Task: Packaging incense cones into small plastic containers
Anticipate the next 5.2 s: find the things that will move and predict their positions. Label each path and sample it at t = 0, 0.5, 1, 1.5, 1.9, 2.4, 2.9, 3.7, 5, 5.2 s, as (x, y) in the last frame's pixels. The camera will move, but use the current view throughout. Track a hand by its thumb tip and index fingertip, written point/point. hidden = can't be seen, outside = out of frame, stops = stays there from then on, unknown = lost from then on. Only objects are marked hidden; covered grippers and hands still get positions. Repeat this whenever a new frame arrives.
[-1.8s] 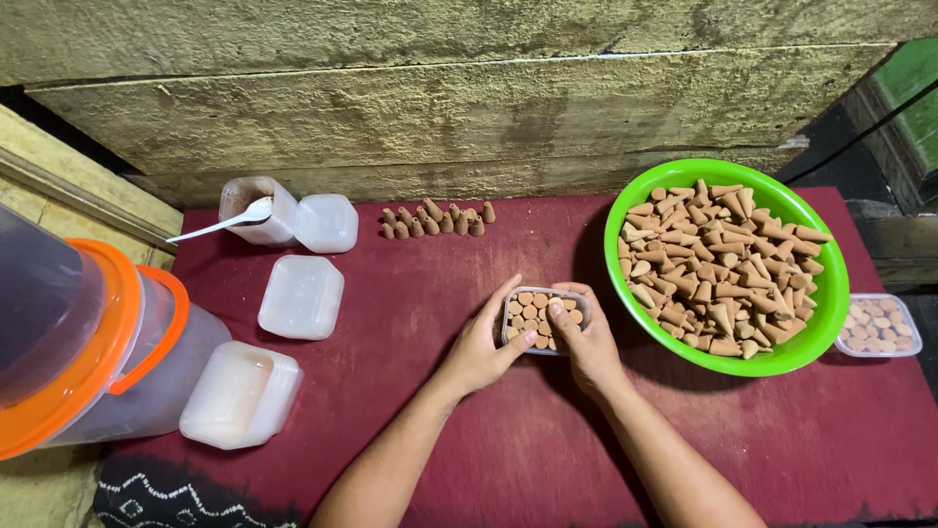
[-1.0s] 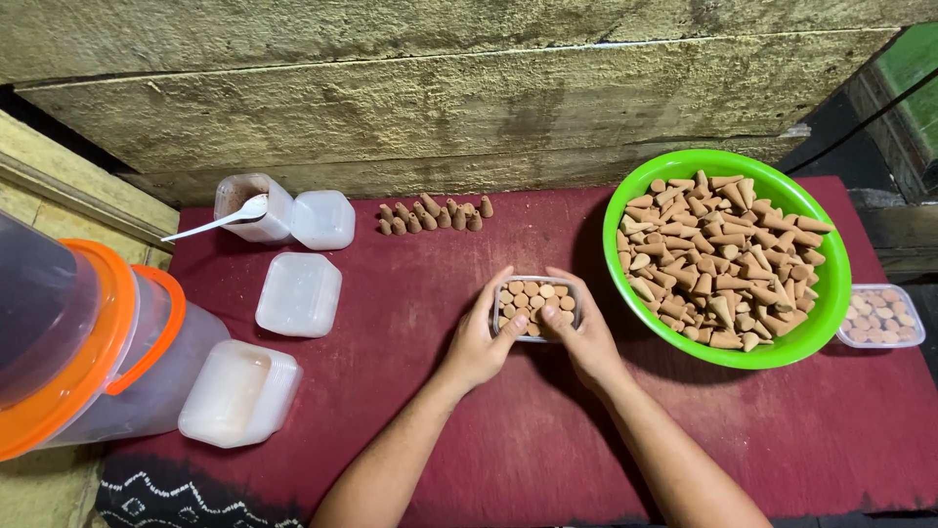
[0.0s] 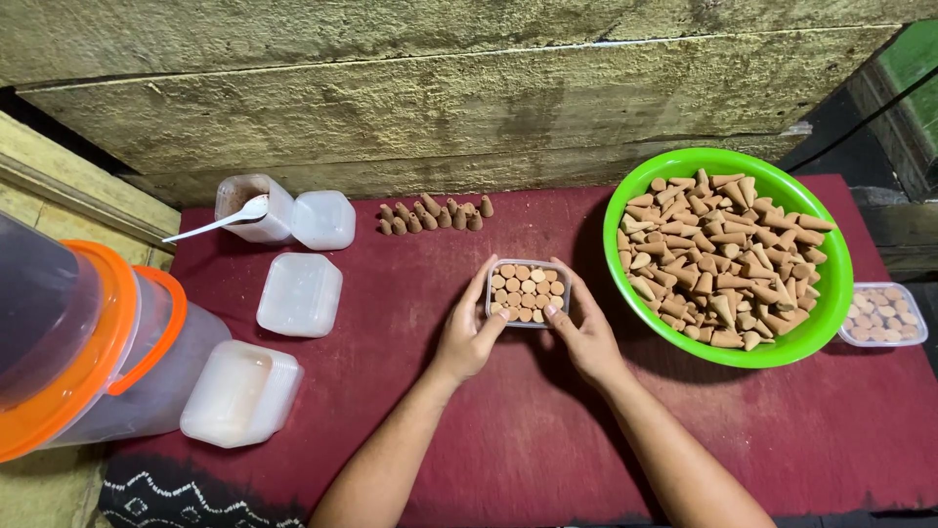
small clear plastic container of incense cones: (528, 293) (527, 298) (514, 311) (526, 316) (534, 318) (525, 316) (537, 330) (525, 315) (528, 305) (517, 309)
left hand: (508, 314)/(498, 257) (509, 306)/(498, 256) (491, 291)/(497, 276) (516, 309)/(511, 280) (513, 306)/(519, 285) (477, 294)/(489, 251) (539, 358)/(524, 307) (508, 315)/(503, 305) (524, 361)/(516, 280) (504, 343)/(506, 270)
right hand: (546, 308)/(554, 259) (547, 310)/(557, 261) (538, 321)/(542, 271) (548, 306)/(541, 274) (553, 301)/(539, 280) (526, 354)/(543, 293) (568, 336)/(543, 291) (542, 324)/(540, 300) (550, 339)/(563, 263) (540, 344)/(556, 260)

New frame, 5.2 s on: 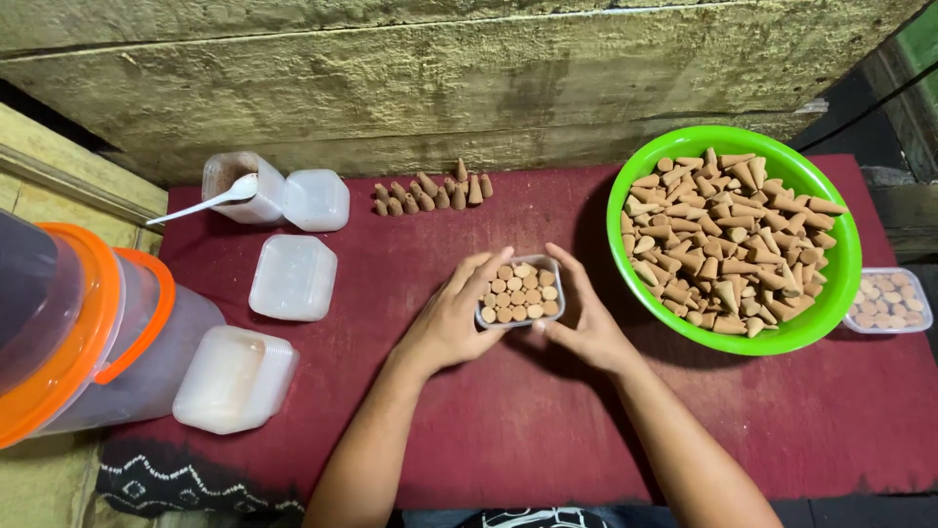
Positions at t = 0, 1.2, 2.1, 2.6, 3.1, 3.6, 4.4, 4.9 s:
small clear plastic container of incense cones: (519, 292) (501, 305) (508, 303) (508, 303) (508, 303) (508, 303) (508, 303) (499, 304)
tan incense cone: (462, 170) (462, 170) (459, 169) (459, 168) (465, 166) (466, 166) (500, 271) hidden
left hand: (506, 327)/(509, 252) (476, 337)/(472, 255) (422, 288)/(436, 265) (422, 287)/(435, 265) (421, 284)/(433, 265) (420, 283)/(433, 265) (497, 278)/(499, 255) (518, 285)/(518, 278)
right hand: (543, 328)/(559, 242) (550, 314)/(522, 261) (479, 191)/(479, 177) (483, 175)/(485, 172) (490, 160)/(506, 163) (487, 164)/(499, 163) (517, 262)/(509, 258) (563, 298)/(549, 289)

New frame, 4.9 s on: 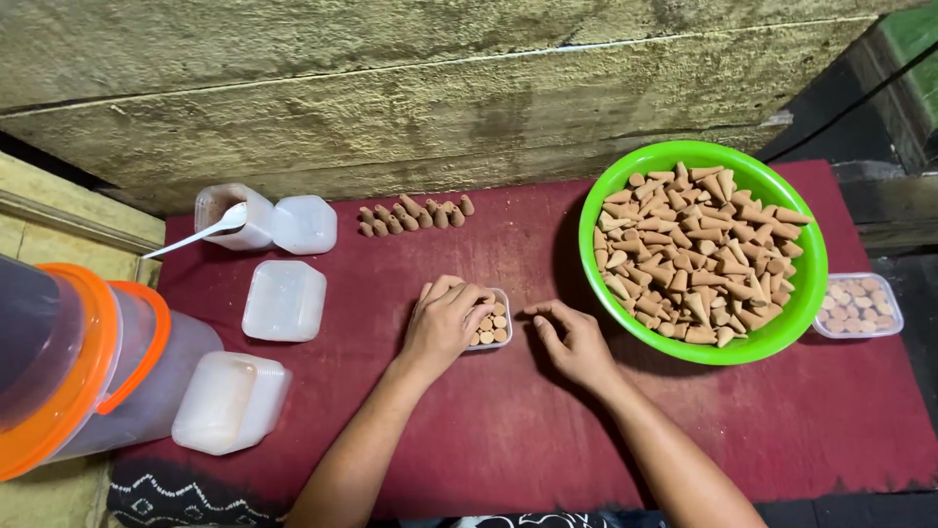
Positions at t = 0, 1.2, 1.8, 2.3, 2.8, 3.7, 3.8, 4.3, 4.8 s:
left hand: (491, 307)/(491, 300) (476, 313)/(493, 297) (489, 311)/(500, 303) (489, 326)/(494, 296) (484, 355)/(480, 306) (484, 352)/(478, 306) (483, 353)/(478, 306) (484, 349)/(484, 294) (470, 329)/(455, 337)
right hand: (536, 317)/(523, 309) (534, 320)/(520, 313) (534, 322)/(521, 316) (535, 332)/(524, 327) (524, 310)/(501, 301) (530, 308)/(505, 304) (529, 306)/(505, 304) (541, 334)/(516, 313) (724, 276)/(713, 262)

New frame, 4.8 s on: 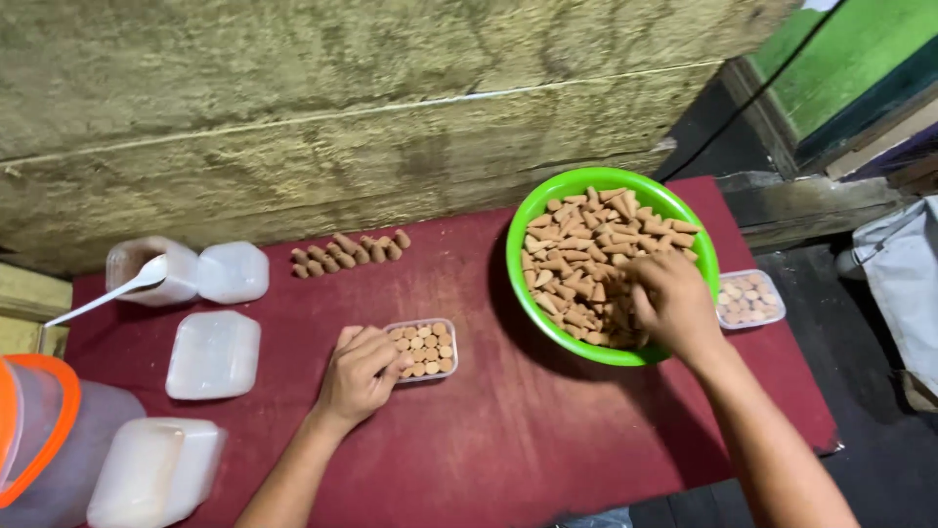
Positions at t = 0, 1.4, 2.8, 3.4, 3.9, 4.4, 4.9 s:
left hand: (407, 361)/(394, 371) (523, 340)/(506, 307) (512, 331)/(497, 297) (511, 332)/(497, 298) (515, 339)/(499, 304) (516, 345)/(499, 310) (518, 355)/(500, 321)
right hand: (633, 286)/(623, 274) (580, 329)/(573, 312) (595, 320)/(581, 298) (517, 302)/(521, 269) (536, 329)/(525, 316) (597, 278)/(600, 264) (553, 369)/(514, 324)

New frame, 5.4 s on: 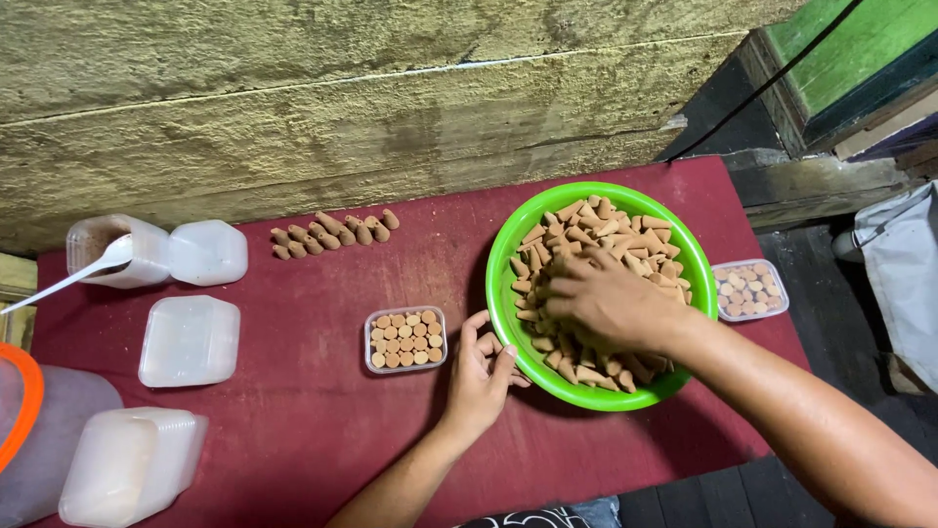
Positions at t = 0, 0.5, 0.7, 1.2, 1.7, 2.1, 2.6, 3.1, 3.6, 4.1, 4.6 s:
right hand: (571, 326)/(543, 310) (545, 306)/(527, 305) (537, 347)/(535, 329) (566, 339)/(575, 343) (566, 269)/(560, 256) (556, 348)/(558, 345) (531, 289)/(514, 284) (557, 326)/(557, 328) (550, 329)/(552, 319) (546, 287)/(548, 283) (551, 331)/(567, 329)

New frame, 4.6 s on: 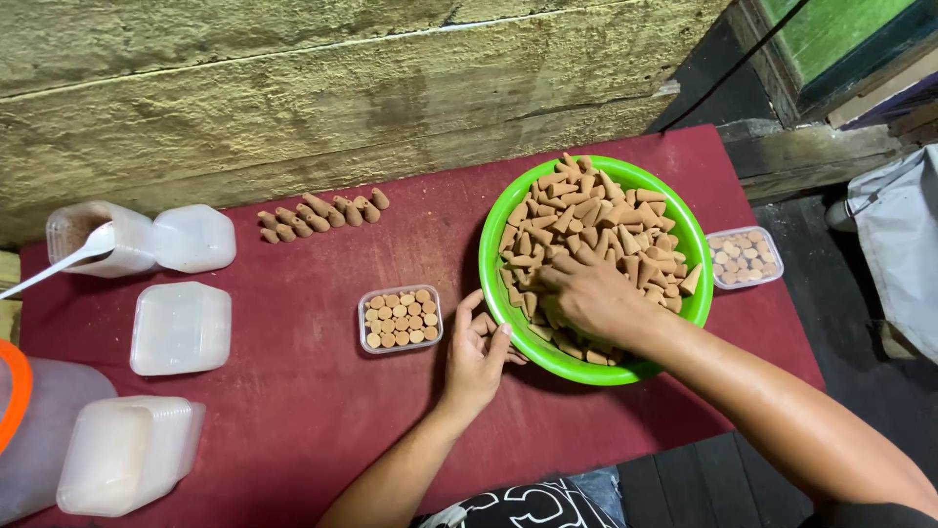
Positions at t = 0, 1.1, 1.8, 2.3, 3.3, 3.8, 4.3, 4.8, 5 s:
tan incense cone: hidden (574, 287) (582, 256) (553, 264) (422, 302) (422, 299) (426, 296) hidden hidden
left hand: (504, 328)/(482, 289) (501, 320)/(485, 282) (502, 304)/(489, 271) (341, 372)/(356, 390) (407, 373)/(403, 301) (406, 355)/(407, 297) (404, 353)/(406, 296) (378, 353)/(376, 282) (376, 343)/(363, 277)
right hand: (548, 305)/(564, 303) (578, 289)/(565, 304) (587, 263)/(594, 248) (548, 274)/(558, 259) (428, 305)/(421, 298) (433, 308)/(421, 299) (438, 302)/(429, 303) (413, 354)/(406, 277) (424, 335)/(440, 251)

